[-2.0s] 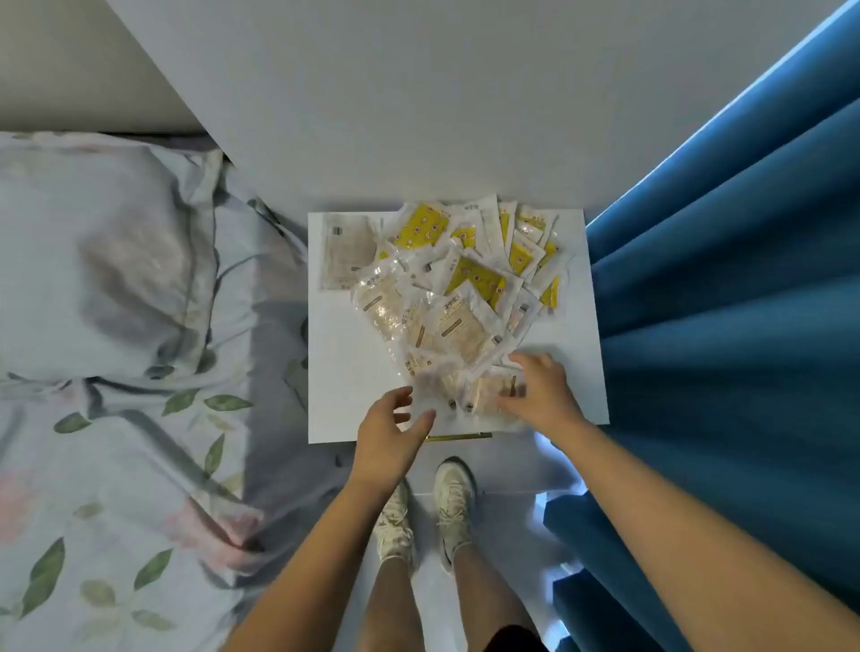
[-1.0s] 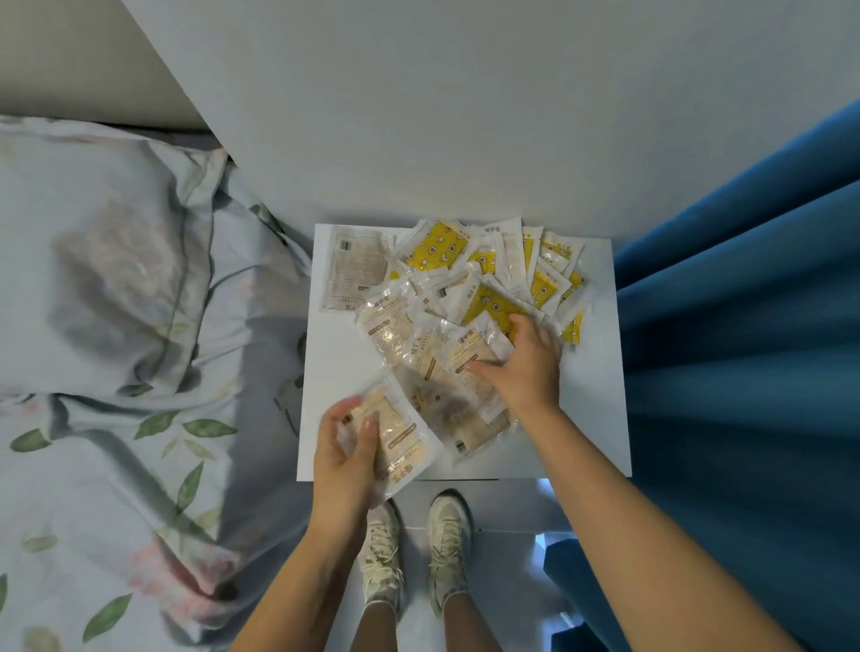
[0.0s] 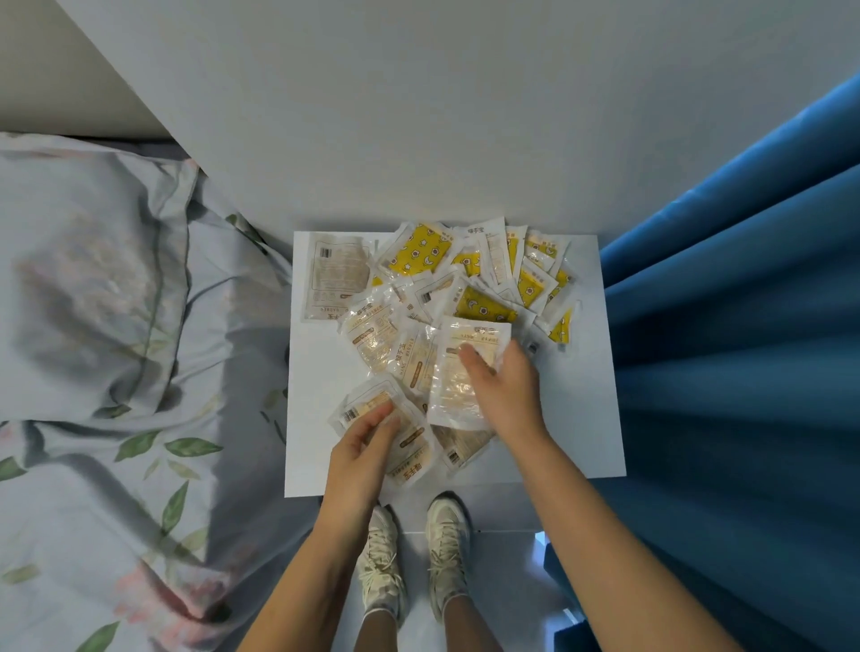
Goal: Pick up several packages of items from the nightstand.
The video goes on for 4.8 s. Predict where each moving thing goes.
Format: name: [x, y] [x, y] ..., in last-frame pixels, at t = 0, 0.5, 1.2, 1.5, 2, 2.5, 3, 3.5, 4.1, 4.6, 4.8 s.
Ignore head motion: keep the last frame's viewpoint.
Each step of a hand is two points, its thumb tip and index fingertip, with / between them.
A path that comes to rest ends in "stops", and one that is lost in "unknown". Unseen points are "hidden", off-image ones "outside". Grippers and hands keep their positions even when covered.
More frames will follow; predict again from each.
clear beige hand warmer packet: [392, 430] [405, 469] hidden hidden hidden hidden hidden hidden hidden hidden hidden
beige hand warmer packets: [466, 370] [376, 410] [343, 422] [328, 436] [321, 443] [296, 451] hidden hidden hidden hidden hidden
clear beige hand warmer packet: [461, 441] [461, 441] [486, 415] [487, 398] hidden hidden hidden hidden hidden hidden hidden
beige hand warmer packets: [417, 360] [417, 360] [417, 360] [417, 360] [399, 373] [370, 393] hidden hidden hidden hidden hidden
left hand: [399, 415]/[402, 402] [377, 418]/[390, 415] [347, 435]/[352, 422] [334, 451]/[336, 431] [318, 446]/[326, 428] [288, 455]/[296, 430] unknown
right hand: [461, 349]/[470, 339] [491, 369]/[518, 367] [463, 427]/[496, 428] [488, 385]/[494, 382] [410, 400]/[426, 371] [399, 357]/[404, 344] unknown

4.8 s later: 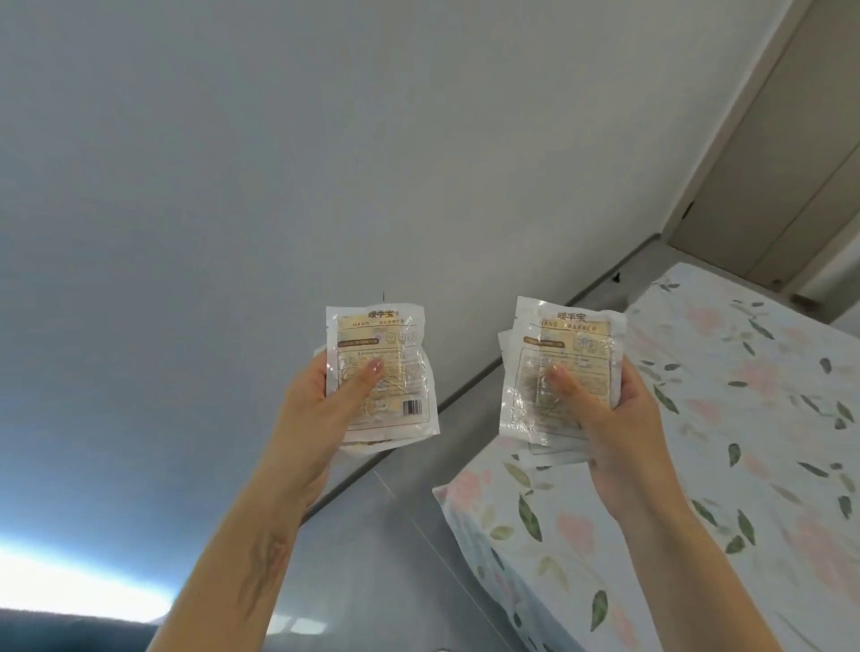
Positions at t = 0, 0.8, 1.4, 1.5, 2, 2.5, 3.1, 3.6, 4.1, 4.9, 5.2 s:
beige hand warmer packets: [382, 372] [446, 198] [599, 109] [603, 106] [653, 95] [716, 77] [810, 54] outside outside outside outside
beige hand warmer packets: [564, 376] [514, 208] [651, 125] [661, 115] [710, 98] [773, 75] [854, 62] outside outside hidden hidden
left hand: [377, 360]/[383, 343] [443, 177]/[449, 174] [601, 96]/[605, 95] [605, 92]/[610, 91] [657, 85]/[659, 83] [719, 68]/[722, 67] [813, 52]/[817, 51] outside outside outside outside
right hand: [554, 374]/[560, 343] [510, 203]/[523, 198] [645, 121]/[658, 117] [657, 111]/[670, 107] [707, 95]/[718, 91] [769, 71]/[779, 68] [853, 58]/outside outside outside outside outside

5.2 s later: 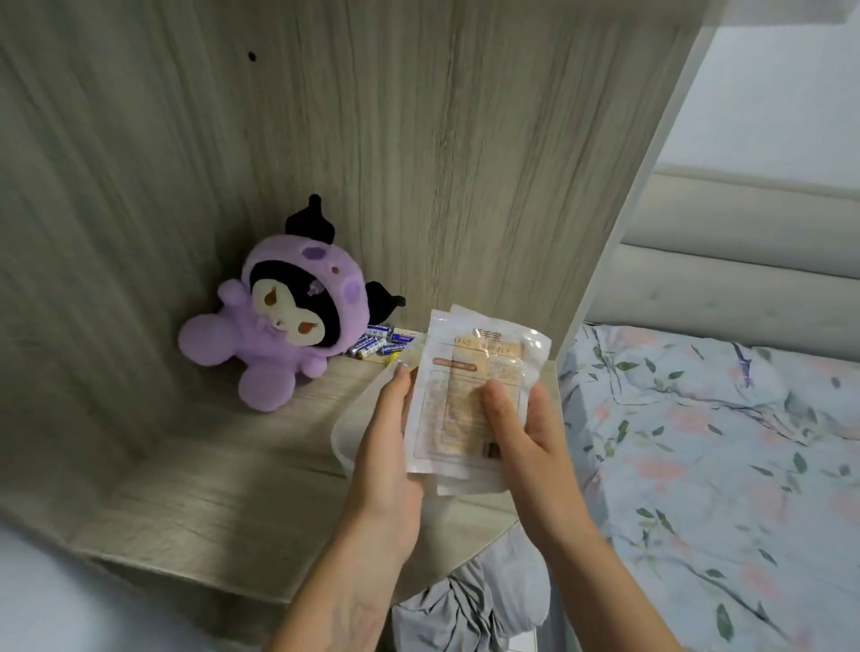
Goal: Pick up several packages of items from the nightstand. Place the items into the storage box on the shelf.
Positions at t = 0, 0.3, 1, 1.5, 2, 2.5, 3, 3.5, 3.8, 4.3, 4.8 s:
beige hand warmer packets: [470, 401] [470, 363] [417, 421] [415, 453] [432, 452] [432, 444] hidden hidden hidden hidden hidden
left hand: [417, 366]/[463, 367] [409, 362]/[450, 340] [382, 408]/[378, 382] [405, 478]/[394, 451] [458, 464]/[434, 488] [451, 525]/[462, 521] outside unknown
right hand: [493, 390]/[479, 363] [473, 386]/[481, 358] [407, 420]/[428, 409] [404, 425]/[411, 433] [425, 432]/[409, 429] [630, 525]/[611, 512] outside unknown

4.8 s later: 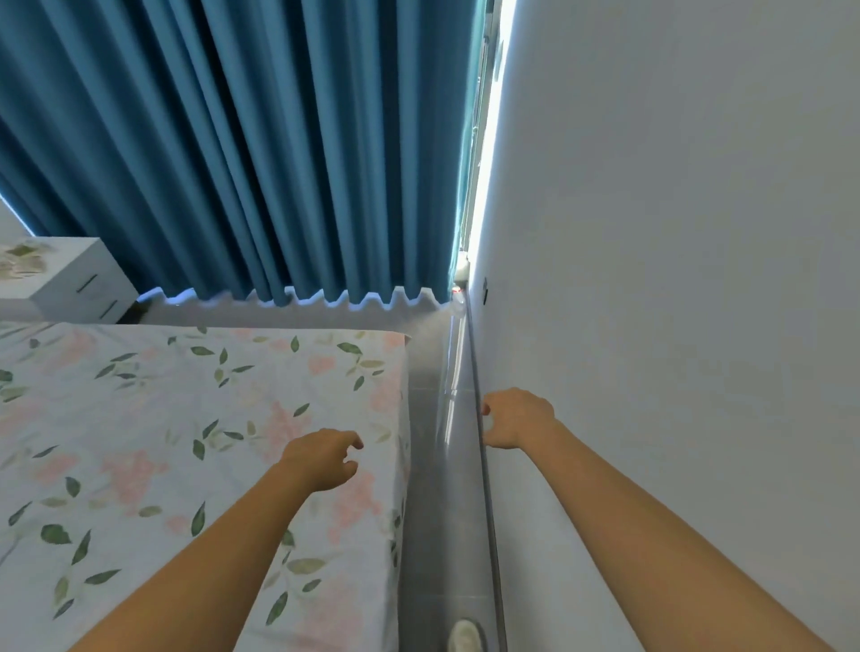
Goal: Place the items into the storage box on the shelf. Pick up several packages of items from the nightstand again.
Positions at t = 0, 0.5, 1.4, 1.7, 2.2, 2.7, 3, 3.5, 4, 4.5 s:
left hand: [359, 457]/[363, 441] [406, 274]/[407, 273] [387, 158]/[387, 157] [365, 143]/[363, 142] [256, 156]/[250, 159] [157, 148]/[148, 153] [110, 150]/[104, 157] [27, 180]/[20, 187] outside [8, 236]/[5, 236]
right hand: [491, 434]/[484, 414] [490, 262]/[486, 259] [426, 150]/[429, 152] [391, 133]/[389, 134] [282, 137]/[281, 141] [185, 133]/[179, 137] [135, 130]/[131, 135] [48, 162]/[46, 167] [12, 199]/[12, 204] [21, 245]/[11, 245]

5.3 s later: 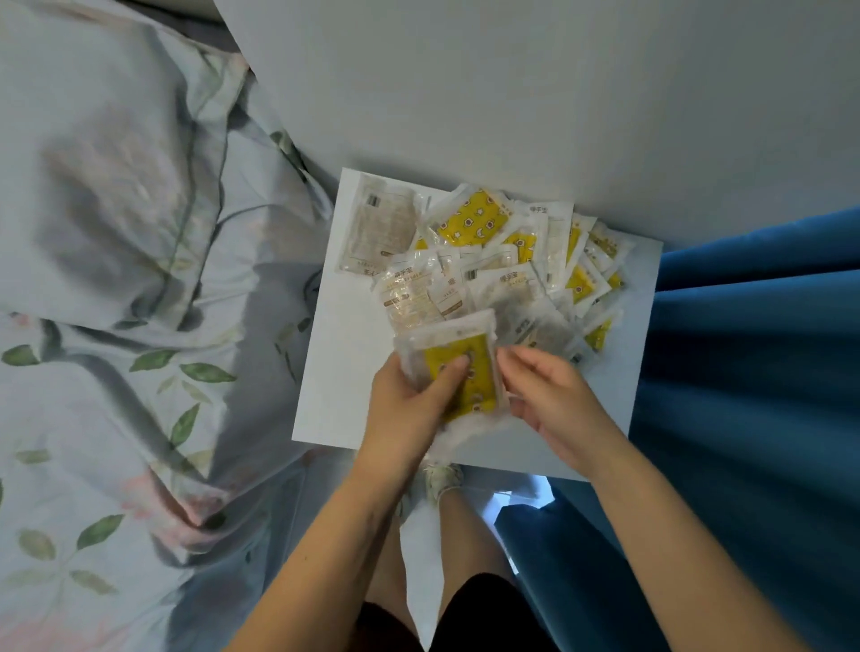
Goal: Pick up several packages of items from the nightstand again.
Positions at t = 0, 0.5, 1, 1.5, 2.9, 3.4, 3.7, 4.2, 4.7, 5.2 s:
yellow patterned hand warmer packet: [458, 372] [426, 395] [429, 399] hidden hidden hidden hidden hidden hidden hidden
clear beige hand warmer packet: [537, 333] [543, 346] [515, 399] [451, 393] hidden hidden hidden hidden hidden hidden
white-edged hand warmer packets: hidden hidden [553, 339] [553, 339] [396, 380] [395, 385] [378, 391] outside hidden hidden
clear hand warmer packets: hidden hidden hidden hidden [485, 354] [488, 347] [522, 353] hidden hidden hidden
left hand: [463, 357]/[457, 345] [409, 362]/[394, 339] [418, 378]/[432, 365] [469, 382]/[463, 368] [412, 372]/[395, 357] [407, 378]/[390, 363] [402, 404]/[375, 377] unknown
right hand: [491, 359]/[475, 353] [532, 363]/[581, 339] [544, 400]/[540, 406] [471, 379]/[459, 362] [486, 372]/[506, 359] [482, 370]/[506, 346] [503, 362]/[511, 333] unknown

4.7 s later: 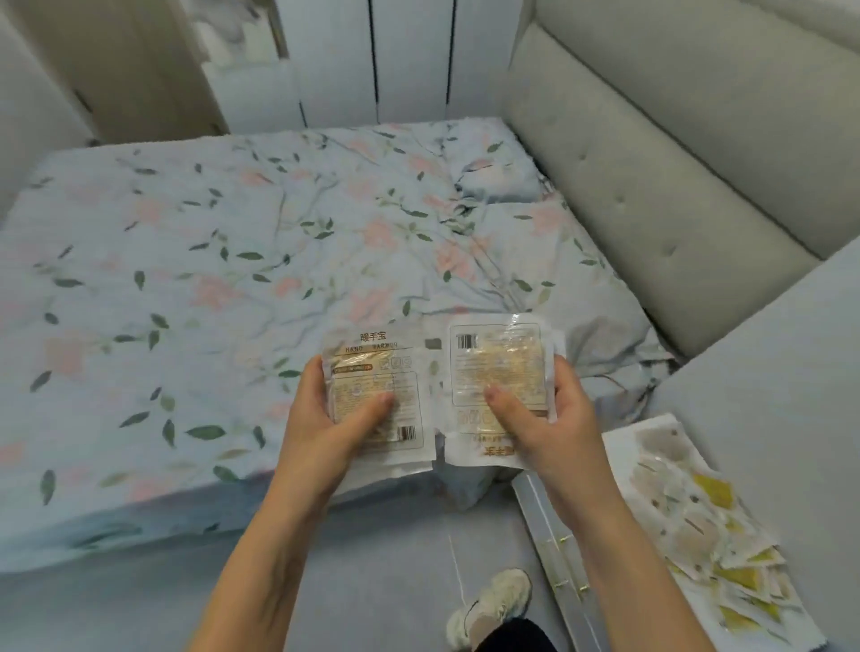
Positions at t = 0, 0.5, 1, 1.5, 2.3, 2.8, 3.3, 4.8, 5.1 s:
white-edged hand warmer packets: [380, 401] outside outside outside outside outside outside outside outside
clear hand warmer packets: [499, 390] outside outside outside outside outside outside outside outside
left hand: [395, 397]/[365, 353] outside outside outside outside outside outside outside outside
right hand: [487, 390]/[504, 353] outside outside outside outside outside outside outside outside

